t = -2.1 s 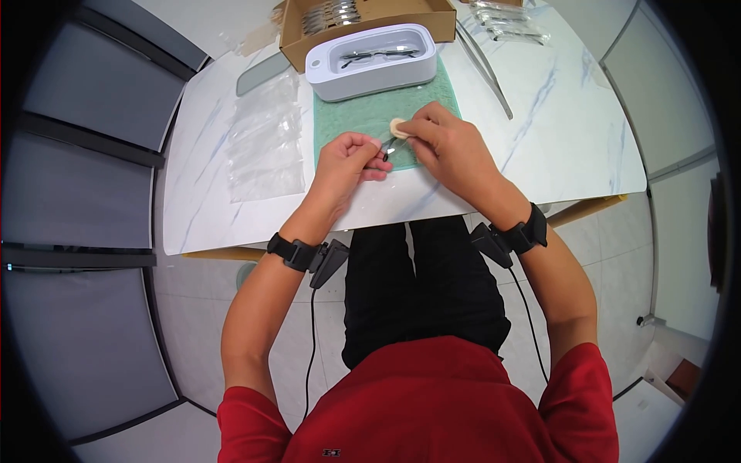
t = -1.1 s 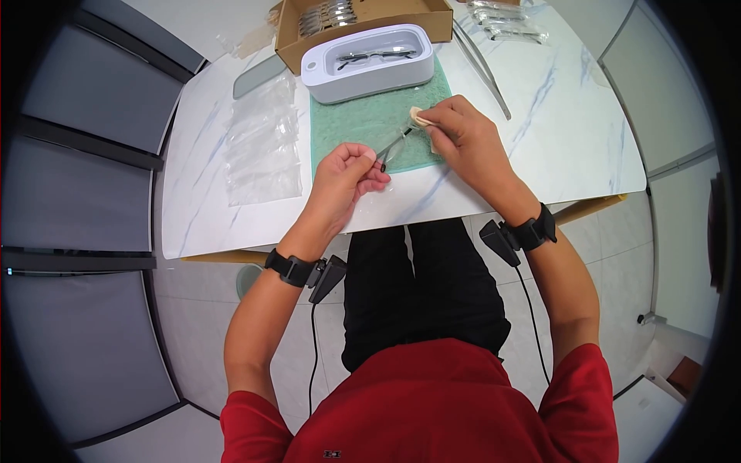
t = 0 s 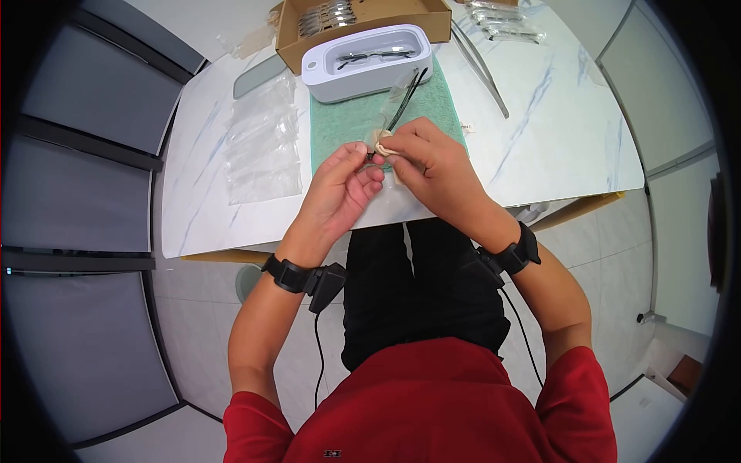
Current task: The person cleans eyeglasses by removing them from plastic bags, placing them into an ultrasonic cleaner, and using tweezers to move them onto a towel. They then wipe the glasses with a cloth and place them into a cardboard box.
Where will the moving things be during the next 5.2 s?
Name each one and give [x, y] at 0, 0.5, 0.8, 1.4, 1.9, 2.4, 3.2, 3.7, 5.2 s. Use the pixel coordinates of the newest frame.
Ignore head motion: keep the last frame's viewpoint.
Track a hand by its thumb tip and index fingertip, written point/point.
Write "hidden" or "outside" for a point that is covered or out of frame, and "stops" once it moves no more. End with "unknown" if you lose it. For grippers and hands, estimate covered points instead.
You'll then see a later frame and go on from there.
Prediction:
rimless eyeglasses with dark arms: [395, 113] [390, 125] [381, 126] [383, 133] stops
small beige wiping cloth: [383, 144] [425, 91] [430, 95] [427, 100] [427, 100] stops
left hand: [357, 146]/[366, 148] [357, 154]/[360, 157] [345, 159]/[348, 161] [347, 161]/[351, 164] stops
right hand: [398, 157]/[385, 141] [438, 102]/[429, 91] [440, 106]/[432, 94] [435, 119]/[428, 99] [437, 119]/[432, 103] [440, 125]/[436, 113] [443, 129]/[440, 116] stops

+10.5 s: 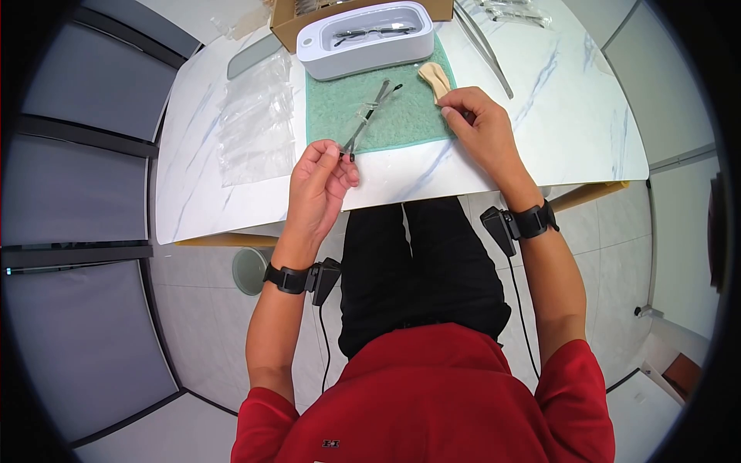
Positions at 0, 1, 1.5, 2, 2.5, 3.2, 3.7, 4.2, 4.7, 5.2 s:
right hand: [447, 111]/[444, 104] [447, 111]/[444, 104] [447, 111]/[444, 104] [447, 110]/[444, 103] [449, 111]/[445, 104] [452, 104]/[446, 99] [447, 106]/[443, 98] [450, 107]/[447, 95] [451, 101]/[450, 82] [406, 99]/[404, 89]

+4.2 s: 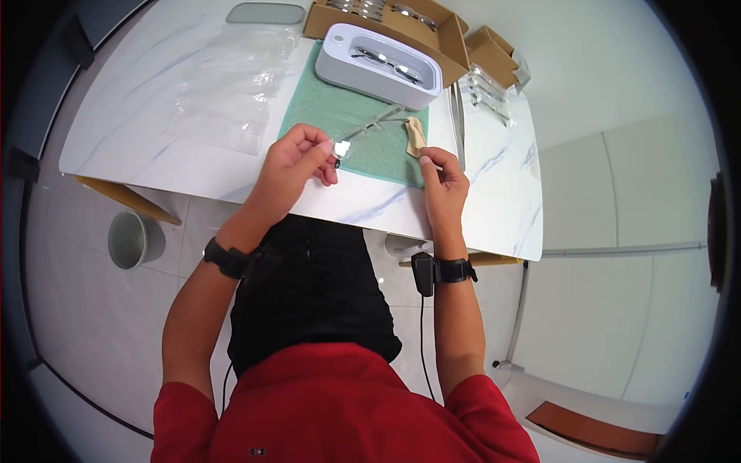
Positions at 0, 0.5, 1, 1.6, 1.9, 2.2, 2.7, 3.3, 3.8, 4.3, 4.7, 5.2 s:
rimless eyeglasses with dark arms: [373, 127] [375, 139] [373, 150] [379, 164] [381, 168] [375, 169] [360, 160] [298, 169] [291, 162] [267, 155] [323, 173] [357, 181]
clear plastic bag: [217, 132] [217, 132] [217, 132] [217, 132] [217, 132] [217, 132] [237, 129] [231, 129] [226, 151] [260, 154] [328, 184] [363, 188]
left hand: [325, 146]/[329, 147] [326, 150]/[331, 151] [327, 151]/[333, 152] [330, 149]/[337, 153] [333, 166]/[337, 158] [272, 143]/[255, 141] [254, 144]/[238, 151] [246, 159]/[237, 161] [277, 176]/[267, 181] [322, 205]/[316, 205] [272, 159]/[262, 129] [329, 177]/[313, 139]
right hand: [423, 161]/[424, 151] [424, 156]/[430, 141] [407, 142]/[402, 131] [419, 166]/[410, 158] [418, 173]/[411, 166] [417, 173]/[410, 168] [404, 172]/[397, 165] [337, 193]/[342, 179] [309, 188]/[310, 172] [311, 188]/[313, 170] [369, 194]/[373, 181] [443, 193]/[424, 176]

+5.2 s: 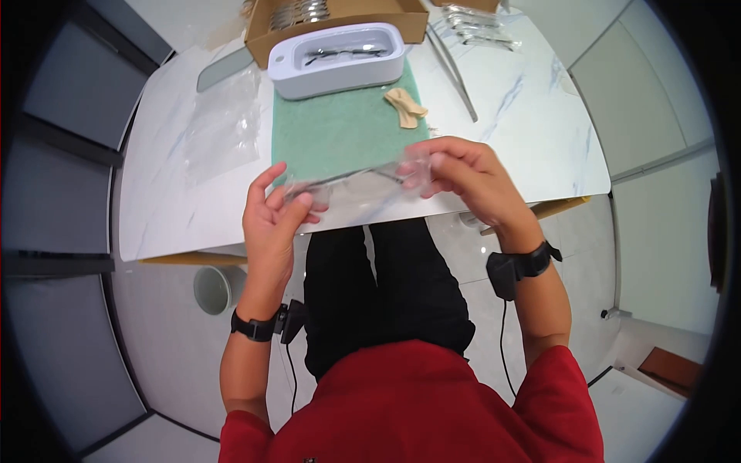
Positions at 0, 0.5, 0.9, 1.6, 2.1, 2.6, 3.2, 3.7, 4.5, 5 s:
rimless eyeglasses with dark arms: [351, 182] [468, 95] [499, 57] [493, 53] stops
small beige wiping cloth: [405, 108] [405, 108] [405, 108] [405, 108] [405, 108] [400, 136] stops
clear plastic bag: [355, 188] [472, 95] [501, 57] stops
long metal tweezers: [453, 71] [453, 71] [453, 71] [453, 71] [453, 71] [453, 71] [444, 62] outside [395, 40] [395, 37]
left hand: [306, 195]/[286, 164] [348, 186]/[312, 136] [327, 186]/[317, 156] [325, 182]/[323, 167] [323, 182]/[322, 178] [326, 184]/[324, 183] [313, 189]/[317, 184] [321, 188]/[323, 186] [321, 188]/[320, 186] [319, 191]/[317, 193]
right hand: [431, 160]/[408, 150] [536, 98]/[529, 89] [534, 55]/[532, 55] [531, 51]/[539, 45] [420, 91]/[420, 72] [405, 126]/[402, 100] [444, 77]/[452, 73] [496, 25]/[498, 3] [444, 45]/[436, 30] [447, 42]/[437, 25]

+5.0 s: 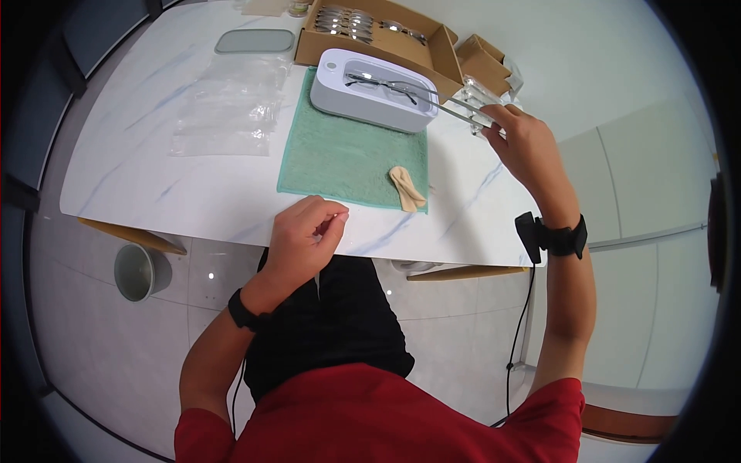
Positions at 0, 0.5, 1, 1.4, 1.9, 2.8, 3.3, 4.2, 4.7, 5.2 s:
long metal tweezers: [449, 105] [439, 92] [471, 108] [426, 173] [487, 156] [402, 39] [411, 31] [397, 38] [393, 33] [407, 24]
rimless eyeglasses with dark arms: [382, 84] [385, 71] [399, 57] [357, 145] stops
right hand: [489, 131]/[488, 114] [485, 125]/[483, 110] [518, 160]/[518, 138] [469, 192]/[464, 172] [525, 187]/[524, 161] [432, 58]/[434, 54] [436, 54]/[439, 51] [423, 56]/[423, 50] [418, 50]/[418, 42] [440, 46]/[438, 37]

